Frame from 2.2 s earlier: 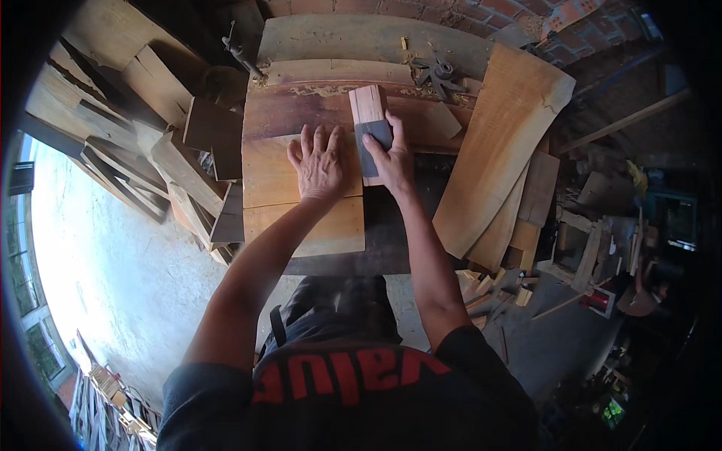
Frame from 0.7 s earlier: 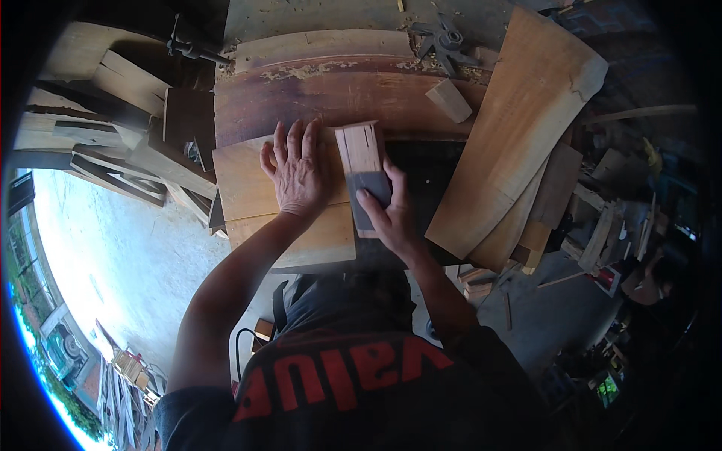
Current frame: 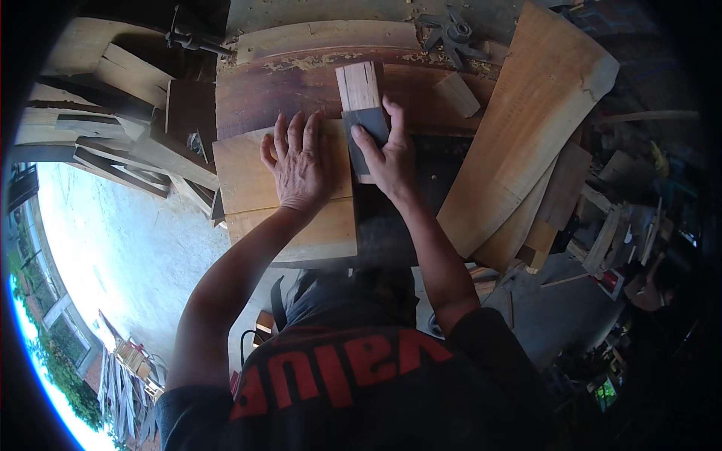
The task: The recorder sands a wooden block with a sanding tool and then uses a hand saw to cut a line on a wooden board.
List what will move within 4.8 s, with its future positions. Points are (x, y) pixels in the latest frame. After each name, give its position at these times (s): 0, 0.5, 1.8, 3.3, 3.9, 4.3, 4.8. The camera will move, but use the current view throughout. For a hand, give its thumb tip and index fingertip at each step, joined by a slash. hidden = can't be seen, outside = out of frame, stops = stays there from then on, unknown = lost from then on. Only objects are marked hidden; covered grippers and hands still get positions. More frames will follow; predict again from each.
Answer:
wooden sanding block wrapped in grey sandpaper: (364, 121) (351, 93) (399, 178) (367, 140) (374, 200) (370, 202) (367, 129)
left hand: (323, 142)/(315, 113) (322, 138)/(314, 112) (347, 143)/(332, 105) (327, 149)/(314, 112) stops
right hand: (359, 145)/(379, 118) (349, 115)/(367, 82) (390, 204)/(412, 174) (356, 167)/(381, 129) (360, 196)/(388, 157) (358, 201)/(387, 160) (358, 163)/(383, 126)

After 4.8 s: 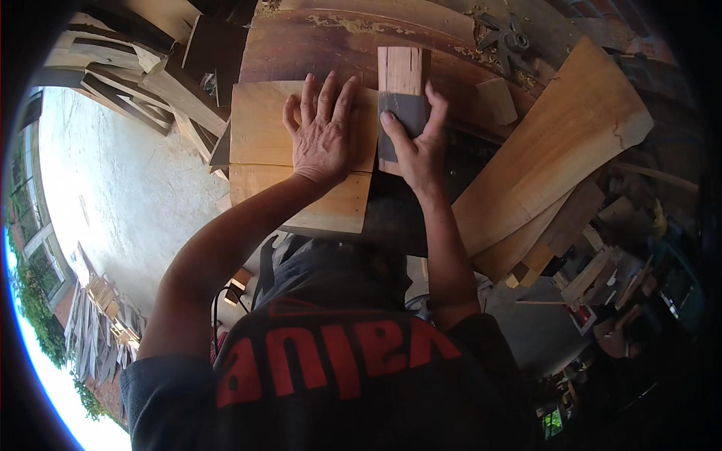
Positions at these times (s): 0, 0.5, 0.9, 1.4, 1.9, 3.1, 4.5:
wooden sanding block wrapped in grey sandpaper: (403, 108) (411, 83) (408, 93) (398, 153) (425, 132) (434, 174) (443, 171)
small wooden stool with yellow two-plank top: (302, 159) (303, 159) (304, 159) (304, 159) (301, 158) (303, 147) (329, 124)
left hand: (354, 118)/(351, 80) (357, 118)/(353, 79) (355, 117)/(352, 80) (354, 113)/(351, 77) (369, 123)/(357, 78) (382, 191)/(381, 150) (276, 92)/(276, 77)
right hand: (386, 140)/(419, 109) (390, 110)/(423, 82) (386, 115)/(419, 87) (387, 146)/(421, 115) (408, 143)/(446, 116) (418, 187)/(451, 162) (426, 182)/(461, 161)

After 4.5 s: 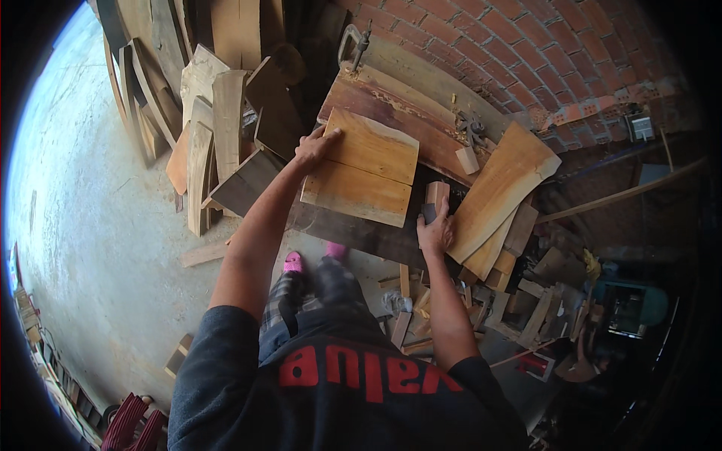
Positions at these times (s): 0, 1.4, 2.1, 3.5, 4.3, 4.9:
wooden sanding block wrapped in grey sandpaper: (435, 206) (431, 207) (446, 220) (381, 204) (386, 125) (385, 130)
small wooden stool with yellow two-plank top: (361, 168) (344, 195) (364, 188) stops
left hand: (337, 132)/(326, 127) (298, 181)/(291, 177) (317, 224)/(308, 214) (342, 225)/(327, 211) stops
right hand: (423, 217)/(448, 197) (418, 217)/(445, 196) (436, 218)/(460, 202) (372, 216)/(391, 179) (380, 142)/(396, 114) (380, 146)/(396, 116)

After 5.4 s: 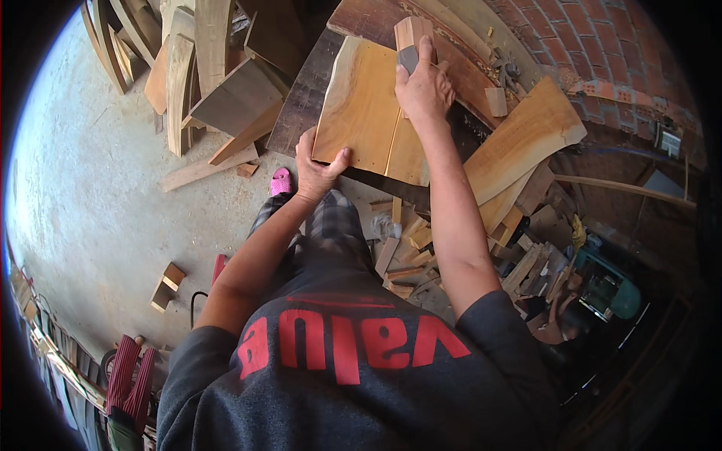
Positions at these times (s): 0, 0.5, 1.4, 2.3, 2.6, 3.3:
wooden sanding block wrapped in grey sandpaper: (412, 60) (386, 69) (361, 140) (373, 141) (369, 140) (419, 181)
left hand: (348, 153)/(326, 130) (342, 148)/(324, 127) (372, 164)/(307, 136) (391, 162)/(320, 133) (391, 163)/(320, 133) (381, 162)/(312, 132)
right hand: (401, 79)/(428, 49) (377, 89)/(397, 51) (367, 152)/(355, 120) (370, 148)/(355, 118) (376, 149)/(361, 123) (419, 192)/(420, 171)

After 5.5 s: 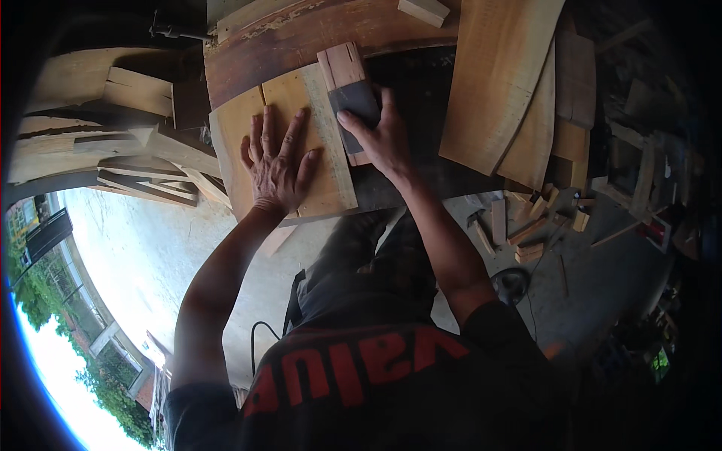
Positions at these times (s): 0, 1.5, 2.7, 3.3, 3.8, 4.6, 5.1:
wooden sanding block wrapped in grey sandpaper: (352, 104) (359, 131) (366, 124) (355, 85) (357, 98) (366, 112) (358, 89)
right hand: (345, 126)/(368, 102) (348, 160)/(376, 126) (352, 143)/(381, 115) (344, 111)/(371, 82) (346, 126)/(376, 95) (351, 132)/(381, 104) (349, 115)/(377, 86)

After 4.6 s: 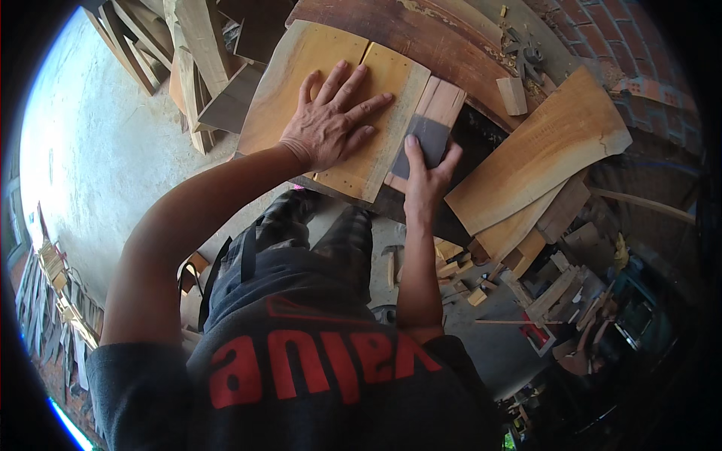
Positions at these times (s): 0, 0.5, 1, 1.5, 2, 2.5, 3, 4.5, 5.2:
wooden sanding block wrapped in grey sandpaper: (428, 134) (436, 113) (440, 107) (443, 97) (434, 114) (432, 119) (416, 137) (390, 201) (421, 108)
right hand: (410, 141)/(439, 135) (420, 128)/(446, 121) (423, 125)/(447, 119) (425, 111)/(447, 108) (414, 135)/(439, 128) (411, 135)/(438, 127) (395, 158)/(431, 146) (378, 199)/(415, 181) (402, 123)/(431, 119)

